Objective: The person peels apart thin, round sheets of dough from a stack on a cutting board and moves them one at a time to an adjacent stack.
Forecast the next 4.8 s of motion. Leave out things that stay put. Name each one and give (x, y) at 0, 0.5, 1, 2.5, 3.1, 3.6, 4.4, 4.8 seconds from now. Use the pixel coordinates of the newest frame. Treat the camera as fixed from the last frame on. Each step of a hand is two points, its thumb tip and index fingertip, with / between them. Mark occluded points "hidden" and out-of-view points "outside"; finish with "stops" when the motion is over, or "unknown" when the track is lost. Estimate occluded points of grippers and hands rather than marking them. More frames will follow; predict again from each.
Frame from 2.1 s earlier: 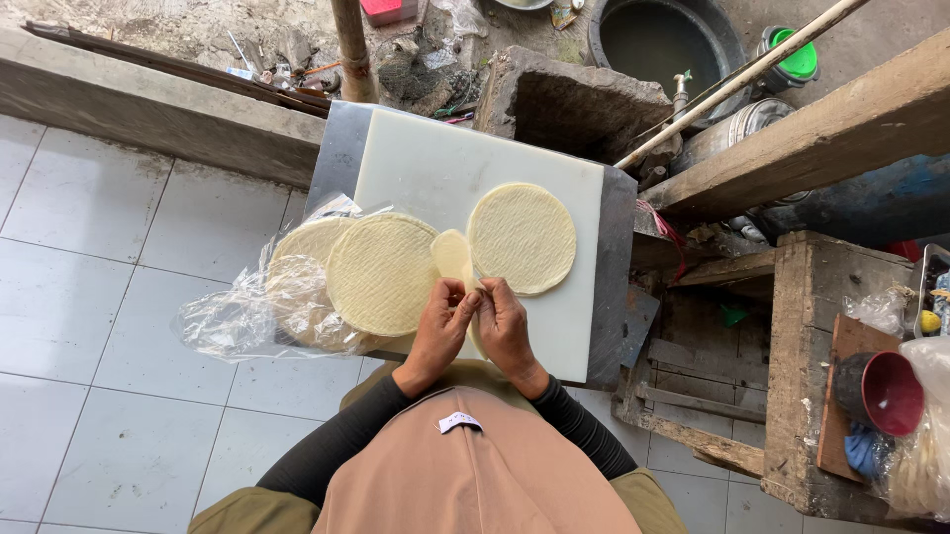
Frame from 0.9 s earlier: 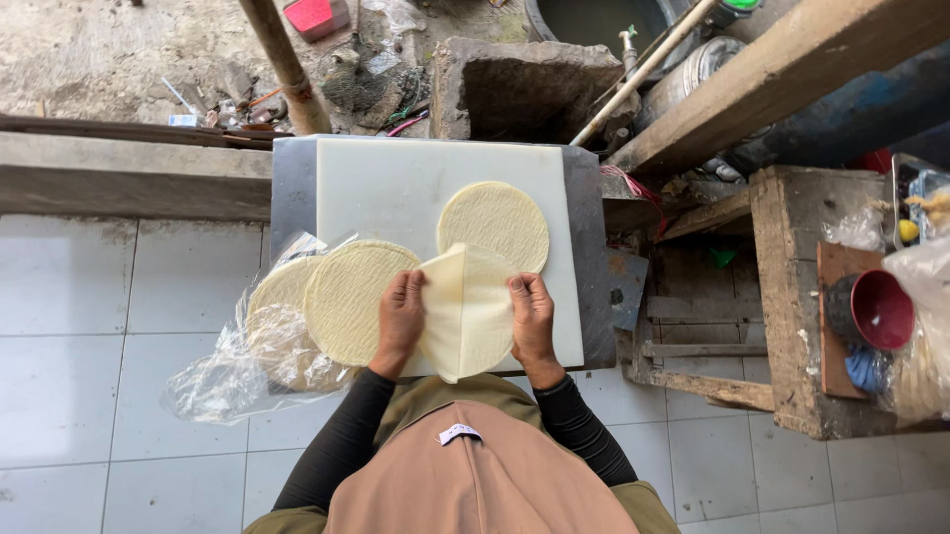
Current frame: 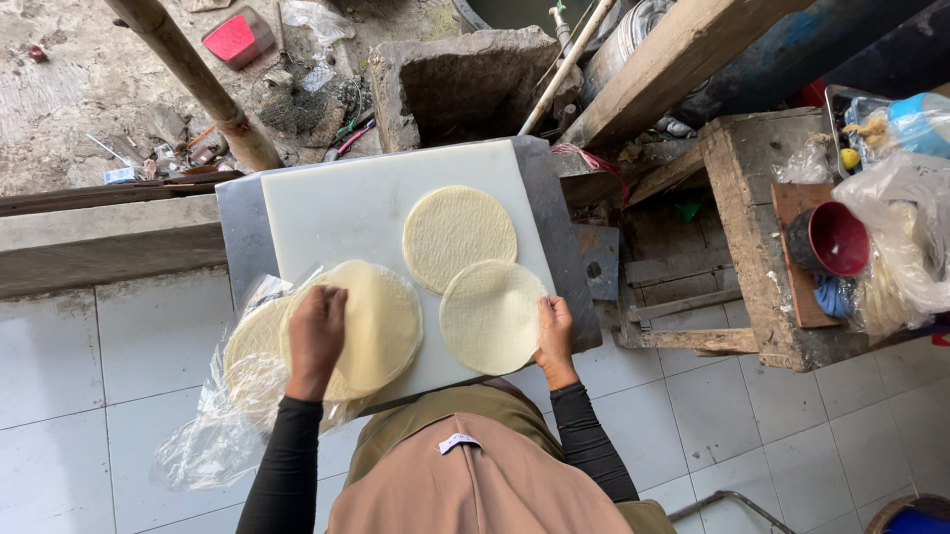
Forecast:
thin round dough sheet: (371, 323) (557, 244) (482, 230) (486, 240) stops
thin round dough sheet: (493, 316) (497, 321) (503, 311) (573, 283) (533, 299) (536, 300) (523, 315) (524, 312)
left hand: (342, 293)/(338, 295) (530, 219)/(524, 212) (444, 209)/(438, 213) (464, 245)/(450, 226) (551, 322)/(542, 316) (553, 337)/(554, 322) (530, 331)/(528, 333) (534, 329)/(530, 331)
right hand: (543, 300)/(538, 303) (546, 298)/(539, 293) (548, 292)/(542, 297) (594, 276)/(584, 278) (565, 303)/(550, 310) (559, 308)/(554, 312) (540, 320)/(534, 328) (538, 319)/(534, 328)

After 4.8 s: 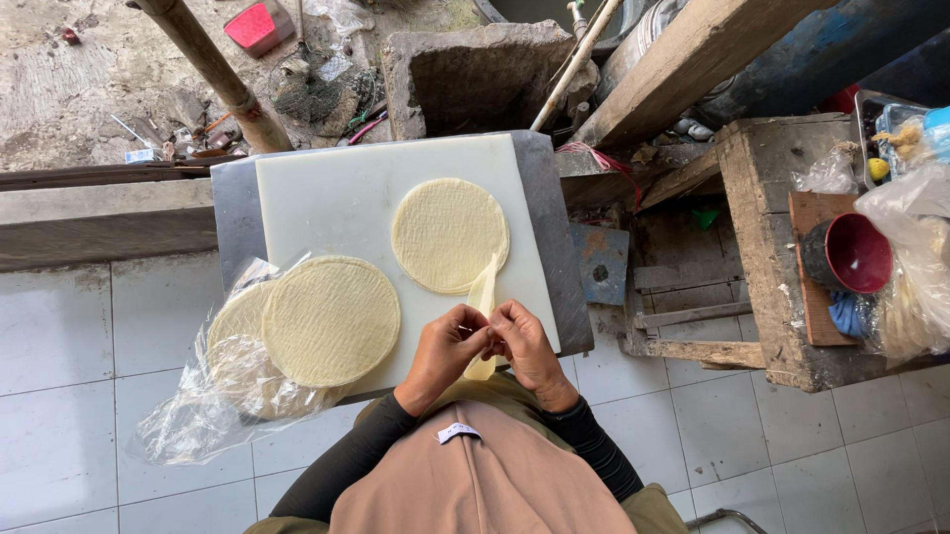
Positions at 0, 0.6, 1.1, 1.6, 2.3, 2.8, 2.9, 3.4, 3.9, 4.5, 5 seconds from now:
left hand: (489, 327)/(486, 328) (480, 318)/(481, 324) (476, 322)/(473, 322) (473, 322)/(472, 320) (469, 315)/(468, 320) (473, 322)/(466, 322) (473, 322)/(464, 322) (470, 322)/(461, 319) (467, 313)/(460, 310) (467, 311)/(465, 316) (462, 311)/(451, 312)
right hand: (497, 316)/(493, 325) (493, 313)/(486, 320) (487, 315)/(484, 326) (483, 316)/(483, 326) (484, 311)/(479, 318) (482, 312)/(478, 320) (481, 312)/(477, 319) (480, 312)/(481, 316) stops

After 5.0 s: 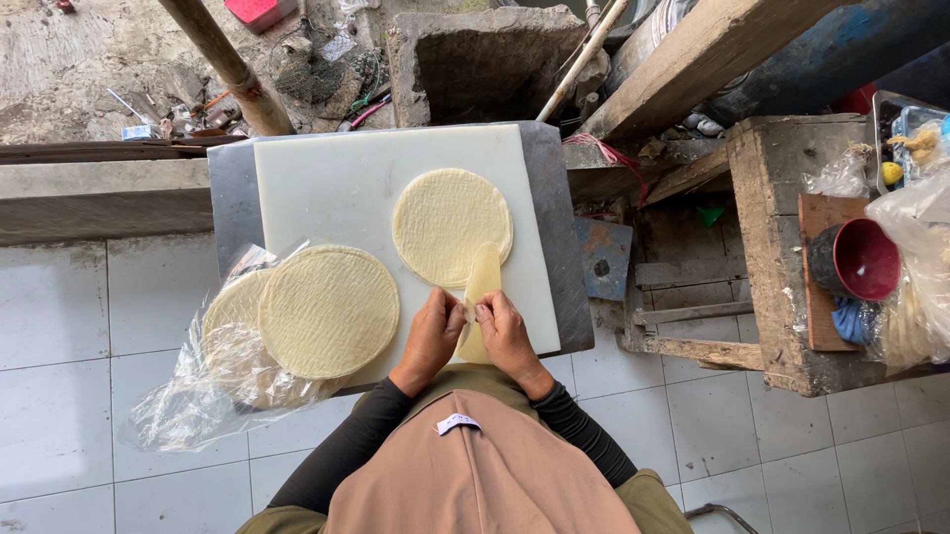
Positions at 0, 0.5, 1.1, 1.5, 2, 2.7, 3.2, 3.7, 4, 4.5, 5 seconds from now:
left hand: (463, 306)/(452, 306) (463, 308)/(457, 299) (470, 302)/(456, 307) (467, 300)/(457, 294) (462, 299)/(458, 298) (463, 301)/(459, 299) (425, 279)/(423, 287) (475, 295)/(462, 302) (464, 291)/(453, 298) (474, 299)/(464, 290) (451, 286)/(453, 282)
right hand: (480, 305)/(481, 307) (476, 302)/(486, 308) (473, 306)/(479, 296) (487, 298)/(493, 292) (488, 290)/(493, 291) (478, 293)/(482, 291) (522, 277)/(516, 278) (480, 302)/(476, 301) (507, 288)/(503, 287) (462, 300)/(479, 284) (505, 277)/(507, 281)

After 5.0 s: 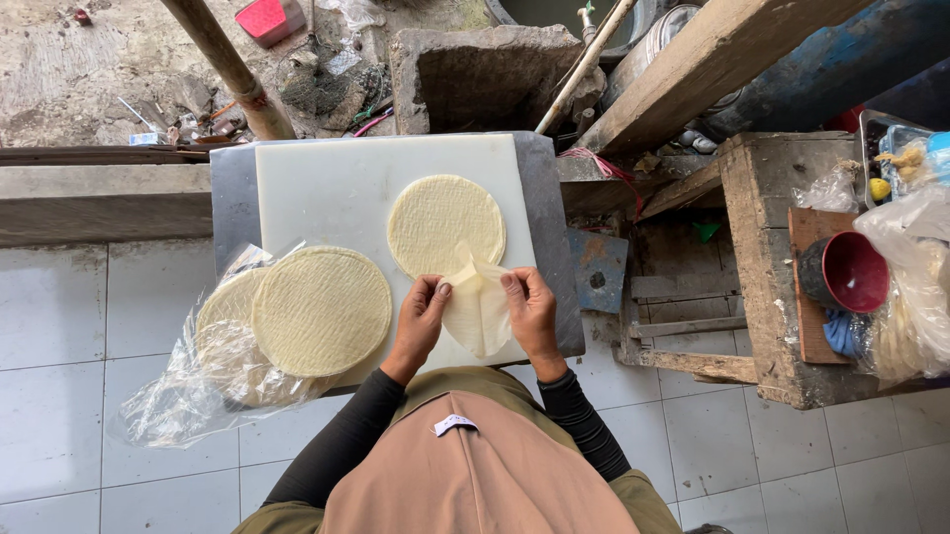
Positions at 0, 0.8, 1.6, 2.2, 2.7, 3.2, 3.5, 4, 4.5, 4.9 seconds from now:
thin round dough sheet: (478, 307) (473, 313) (500, 300) (447, 210) (432, 232) (434, 235) (432, 236) (433, 234) (433, 234) hidden
thin round dough sheet: hidden hidden (377, 312) (323, 330) (322, 333) (325, 330) (326, 329) (388, 315) (421, 314) (442, 238)
left hand: (450, 286)/(452, 283) (455, 273)/(457, 281) (304, 277)/(319, 288) (270, 315)/(283, 320) (277, 317)/(292, 322) (278, 313)/(294, 321) (281, 311)/(295, 318) (389, 305)/(393, 310) (406, 283)/(401, 280) (411, 209)/(401, 207)
right hand: (503, 277)/(505, 282) (475, 291)/(479, 292) (557, 259)/(551, 261) (428, 229)/(426, 222) (417, 259)/(406, 254) (414, 270)/(407, 261) (402, 300)/(403, 269) (421, 304)/(426, 257) (469, 291)/(469, 296) (482, 214)/(480, 214)

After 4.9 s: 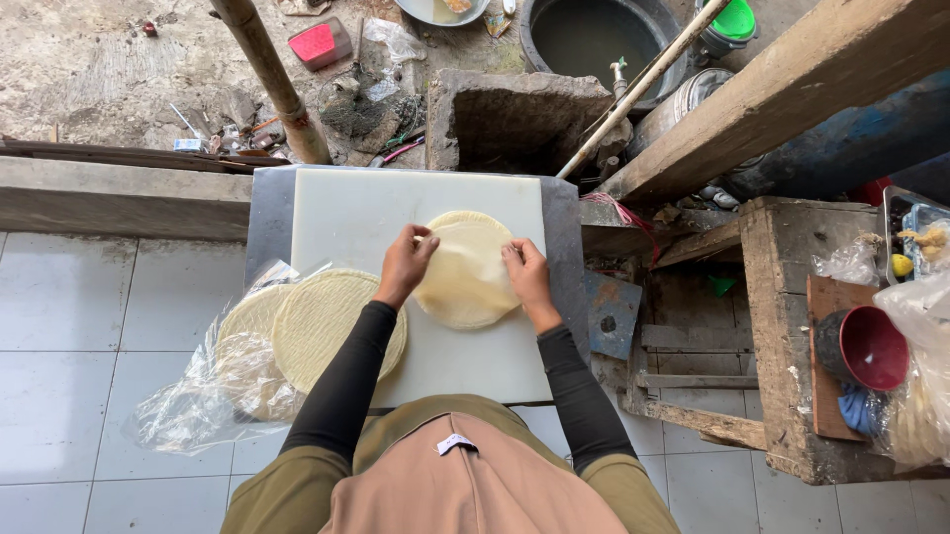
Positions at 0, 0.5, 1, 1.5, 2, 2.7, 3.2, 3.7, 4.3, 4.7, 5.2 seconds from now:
thin round dough sheet: (466, 274) (463, 262) (447, 266) (409, 293) stops
stack of round dough sheets: (335, 332) (335, 332) (335, 332) (335, 332) (365, 339) (414, 329) (411, 321) (404, 335) (411, 363) (417, 384) (402, 343)
left hand: (436, 240)/(426, 236) (424, 243)/(418, 238) (412, 263)/(404, 251) (278, 365)/(253, 357) (353, 348)/(354, 338) (422, 363)/(417, 355) (427, 370)/(414, 342) (379, 324)/(365, 304) (384, 339)/(386, 343) (405, 360)/(410, 366) (386, 355)/(390, 356)
right hand: (504, 251)/(503, 250) (504, 242)/(506, 239) (501, 248)/(508, 234) (427, 328)/(429, 317) (386, 360)/(381, 342) (439, 362)/(432, 356) (435, 358)/(425, 336) (414, 360)/(424, 341) (444, 352)/(436, 340) (443, 357)/(434, 342) (393, 336)/(395, 307)

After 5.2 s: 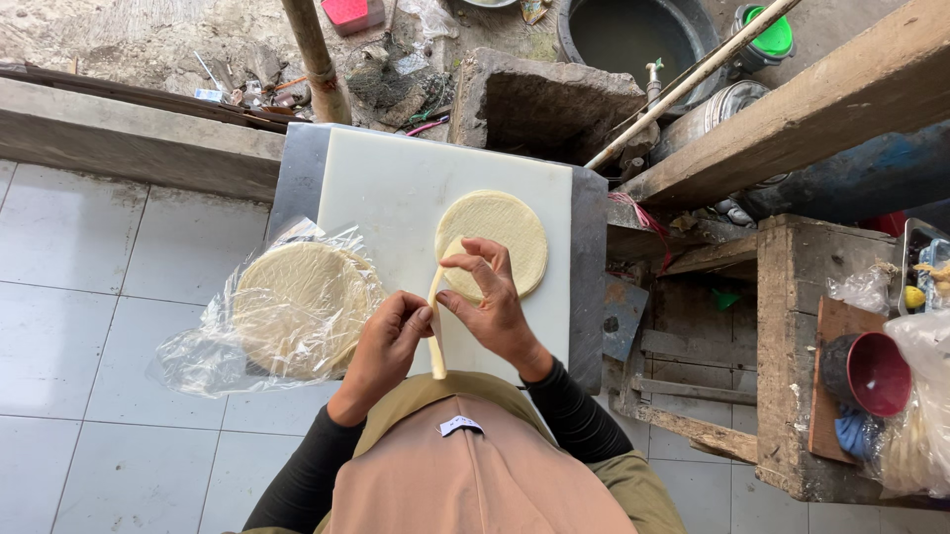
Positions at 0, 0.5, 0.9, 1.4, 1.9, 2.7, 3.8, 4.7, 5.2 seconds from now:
stack of round dough sheets: (439, 307) (439, 318) (441, 318) (432, 318) (438, 306) (363, 283) (340, 317) stops
thin round dough sheet: hidden hidden hidden hidden hidden (490, 275) (477, 277) (479, 305) (459, 301)
left hand: (426, 315)/(428, 318) (440, 315)/(439, 316) (444, 320)/(441, 320) (447, 323)/(428, 323) (434, 309)/(421, 318) (302, 294)/(298, 308) (443, 308)/(449, 309) (461, 315)/(466, 316) (457, 289)/(464, 300)
right hand: (439, 296)/(445, 267) (450, 323)/(448, 312) (461, 318)/(457, 318) (445, 324)/(445, 321) (460, 305)/(455, 308) (550, 268)/(546, 267) (502, 309)/(509, 289) (501, 302)/(496, 308) (471, 309)/(476, 308)

